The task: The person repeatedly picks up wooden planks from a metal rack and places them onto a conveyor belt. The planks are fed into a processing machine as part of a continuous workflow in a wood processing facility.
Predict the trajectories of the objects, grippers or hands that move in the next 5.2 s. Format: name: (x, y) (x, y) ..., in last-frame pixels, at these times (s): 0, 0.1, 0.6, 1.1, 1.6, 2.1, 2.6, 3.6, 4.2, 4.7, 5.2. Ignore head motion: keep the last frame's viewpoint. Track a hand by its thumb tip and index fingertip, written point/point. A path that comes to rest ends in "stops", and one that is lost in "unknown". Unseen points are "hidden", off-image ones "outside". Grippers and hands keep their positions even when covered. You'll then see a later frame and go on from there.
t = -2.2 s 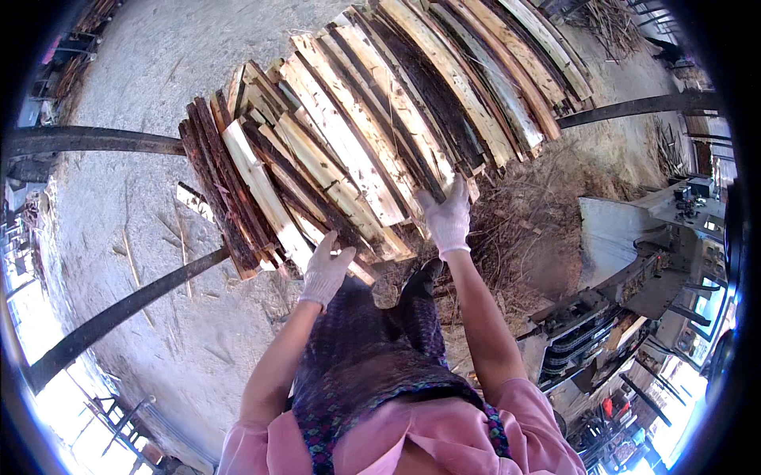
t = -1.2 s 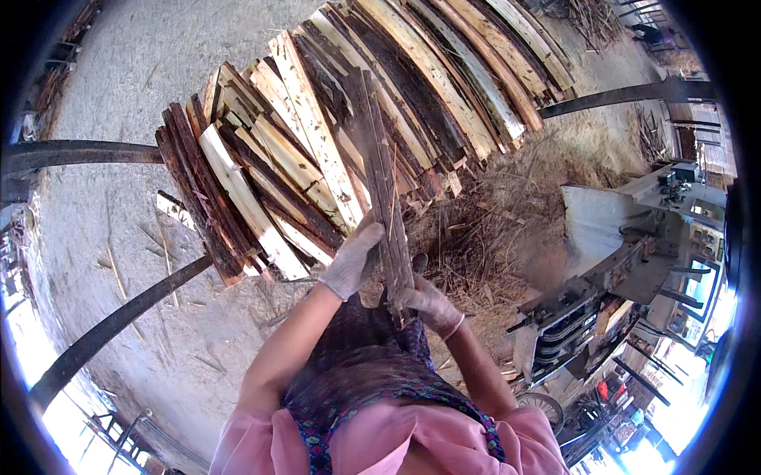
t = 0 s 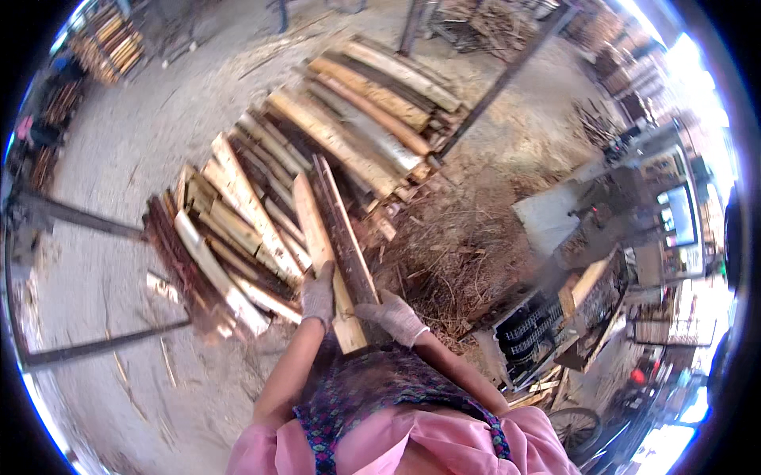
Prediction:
bundle of pale bark-edged planks: (337, 247) (344, 244) (378, 198) (554, 206) (610, 299) (586, 257) (584, 255) (591, 271) hidden hidden hidden
narrow speckled pale plank: (256, 208) (256, 208) (256, 208) (256, 208) (256, 208) (256, 208) (256, 208) (256, 208) (256, 208) (246, 210) (220, 255)
bundle of dark bark-edged planks: hidden hidden hidden hidden hidden hidden hidden hidden (255, 217) (255, 217) (239, 217)
left hand: (332, 265)/(319, 269) (337, 265)/(329, 263) (363, 241)/(350, 223) (524, 282)/(515, 242) (402, 281)/(398, 260) (348, 291)/(341, 284) (363, 284)/(358, 279) (328, 310)/(322, 303) (286, 282)/(263, 278) (284, 246)/(267, 248) (262, 267)/(229, 265)
right hand: (357, 308)/(363, 305) (365, 307)/(386, 294) (391, 294)/(420, 270) (527, 269)/(528, 253) (604, 303)/(593, 312) (588, 243)/(581, 258) (583, 244)/(596, 251) (584, 283)/(600, 277) (357, 284)/(373, 259) (306, 265)/(331, 245) (297, 270)/(319, 249)

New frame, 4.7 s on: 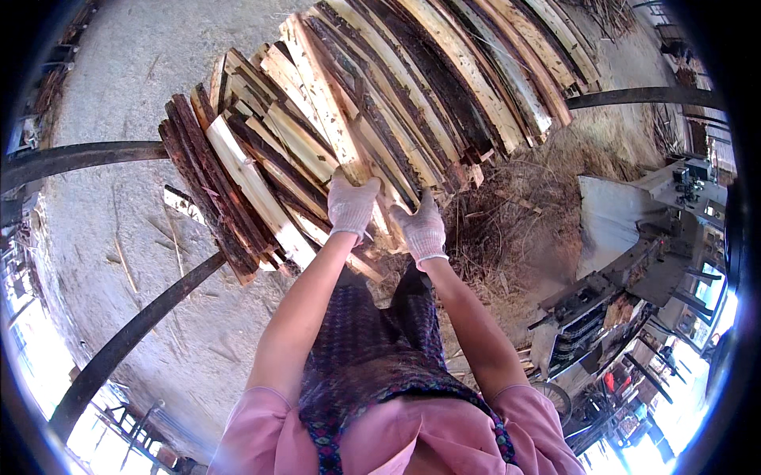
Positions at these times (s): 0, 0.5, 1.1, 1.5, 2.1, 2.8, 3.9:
narrow speckled pale plank: (332, 119) (283, 175) (290, 175) stops
bundle of dark bark-edged planks: (366, 152) (342, 142) (342, 172) (487, 214) (648, 371) (650, 300) (658, 303)
left hand: (377, 179)/(347, 171) (343, 202)/(293, 190) (361, 209)/(358, 197) (437, 292)/(446, 262) (533, 285)/(527, 279) (372, 245)/(362, 246) (416, 265)/(414, 262)
right hand: (398, 207)/(432, 188) (392, 217)/(421, 193) (377, 308)/(396, 265) (457, 223)/(422, 217) (614, 342)/(607, 331) (648, 276)/(640, 282) (649, 277)/(654, 281)

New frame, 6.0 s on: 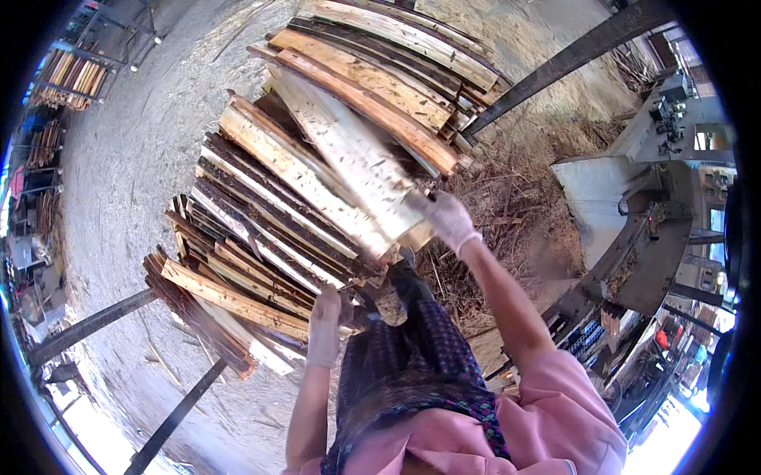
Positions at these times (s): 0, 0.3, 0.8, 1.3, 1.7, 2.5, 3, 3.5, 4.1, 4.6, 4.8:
wide whitish planks: (351, 148) (345, 164) (367, 205) (380, 217) (389, 248) (462, 319) (643, 408) (650, 295) stops
orange plank with reddish bark edges: hidden hidden (319, 202) (314, 232) (321, 270) (339, 249) (351, 258) (300, 276) (362, 280) (547, 324) (498, 334)
pale yellow plank: hidden hidden (351, 215) (353, 244) (349, 254) (372, 280) (376, 292) (341, 313) (409, 311) (550, 330) (540, 329)
left hand: (331, 299)/(337, 293) (332, 207)/(356, 202) (377, 277)/(361, 264) (353, 264)/(371, 255) (351, 294)/(369, 284) (350, 317)/(357, 304) (354, 331)/(353, 306) (326, 360)/(307, 337) (384, 372)/(381, 346) (488, 389)/(480, 364) (462, 389)/(455, 365)
right hand: (414, 188)/(422, 192) (400, 210)/(400, 229) (407, 272)/(393, 275) (410, 257)/(391, 262) (410, 296)/(395, 296) (479, 385)/(481, 368) (599, 432)/(606, 418) (640, 309)/(635, 304) (624, 337)/(644, 332) (532, 366)/(521, 326) (541, 345)/(528, 322)

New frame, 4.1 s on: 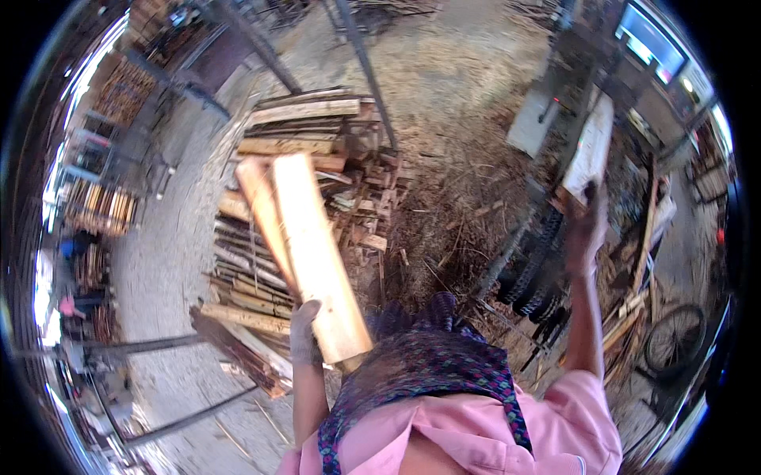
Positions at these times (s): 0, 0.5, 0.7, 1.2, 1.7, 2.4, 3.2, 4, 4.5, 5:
orange plank with reddish bark edges: (269, 232) (356, 196) (327, 220) (373, 206) (488, 200) (594, 161) (578, 161) (517, 206) hidden hidden
pale yellow plank: (319, 255) (402, 213) (412, 224) (407, 187) (504, 201) (595, 177) (586, 169) hidden hidden hidden
left hand: (311, 303)/(318, 294) (373, 282)/(370, 270) (347, 286)/(349, 276) (376, 254)/(363, 230) (449, 269)/(432, 215) (345, 331)/(347, 325) (344, 328)/(340, 324) (311, 358)/(300, 368) (270, 355)/(254, 371) (262, 357)/(254, 367)
right hand: (563, 195)/(592, 176) (390, 242)/(385, 225) (413, 232)/(405, 227) (398, 214)/(396, 211) (468, 226)/(471, 216) (597, 148)/(594, 158) (583, 156)/(597, 150) (384, 303)/(381, 276) (367, 312)/(371, 286) (391, 313)/(398, 292)

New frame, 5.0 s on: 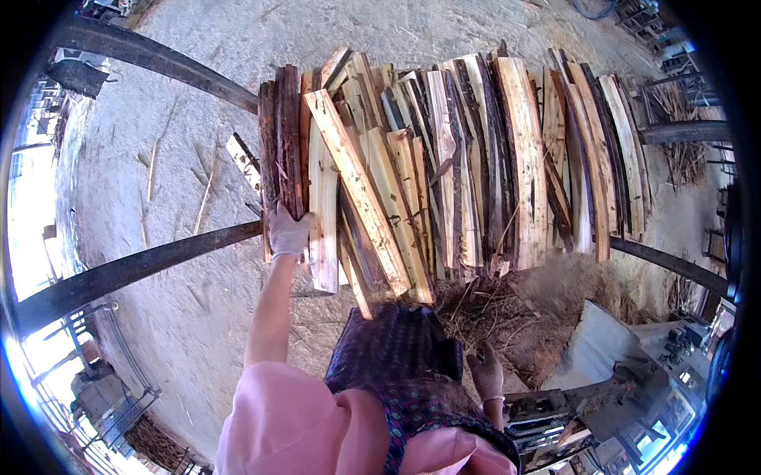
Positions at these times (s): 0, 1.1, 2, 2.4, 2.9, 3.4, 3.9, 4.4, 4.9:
pair of reddish bark-edged planks: (291, 148) (291, 148) (291, 148) (293, 142) (328, 153) (379, 213) (390, 242) (558, 374) (555, 467)
stack of orange bark-edged planks: (282, 148) (282, 148) (282, 148) (283, 148) (307, 160) (349, 220) (359, 243) (504, 275) (498, 297)
left hand: (306, 214)/(279, 204) (275, 188)/(263, 184) (315, 229)/(280, 215) (318, 231)/(290, 218) (358, 222)/(318, 206) (375, 230)/(357, 218) (380, 283)/(385, 275) (463, 333)/(465, 316) (494, 350)/(497, 321)
right hand: (469, 357)/(485, 343) (468, 347)/(478, 331) (411, 297)/(419, 276) (288, 201)/(318, 184) (335, 182)/(361, 170) (391, 272)/(401, 250) (396, 334)/(426, 292) (488, 417)/(537, 390) (545, 461)/(546, 471)

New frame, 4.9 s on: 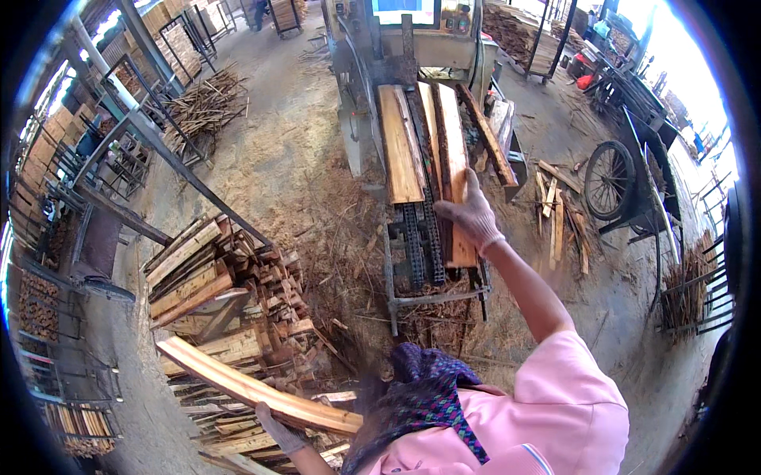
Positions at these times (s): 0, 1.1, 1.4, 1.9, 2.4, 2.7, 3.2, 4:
pair of reddish bark-edged planks: (449, 172) (398, 146) (398, 146) (398, 146) (398, 146) (398, 146) hidden hidden
stack of orange bark-edged planks: (252, 389) (280, 304) (301, 309) (297, 297) (429, 195) (413, 138) (402, 144) (378, 170)
left hand: (260, 403)/(266, 387) (304, 329)/(273, 311) (279, 336)/(274, 318) (331, 357)/(294, 332) (323, 341)/(300, 321) (314, 394)/(299, 388) (331, 387)/(322, 385) (344, 434)/(341, 442)
right hand: (438, 206)/(472, 170) (301, 320)/(290, 304) (308, 290)/(302, 292) (305, 317)/(318, 306) (426, 178)/(431, 178) (407, 120)/(416, 128) (397, 133)/(411, 132) (375, 306)/(355, 284)

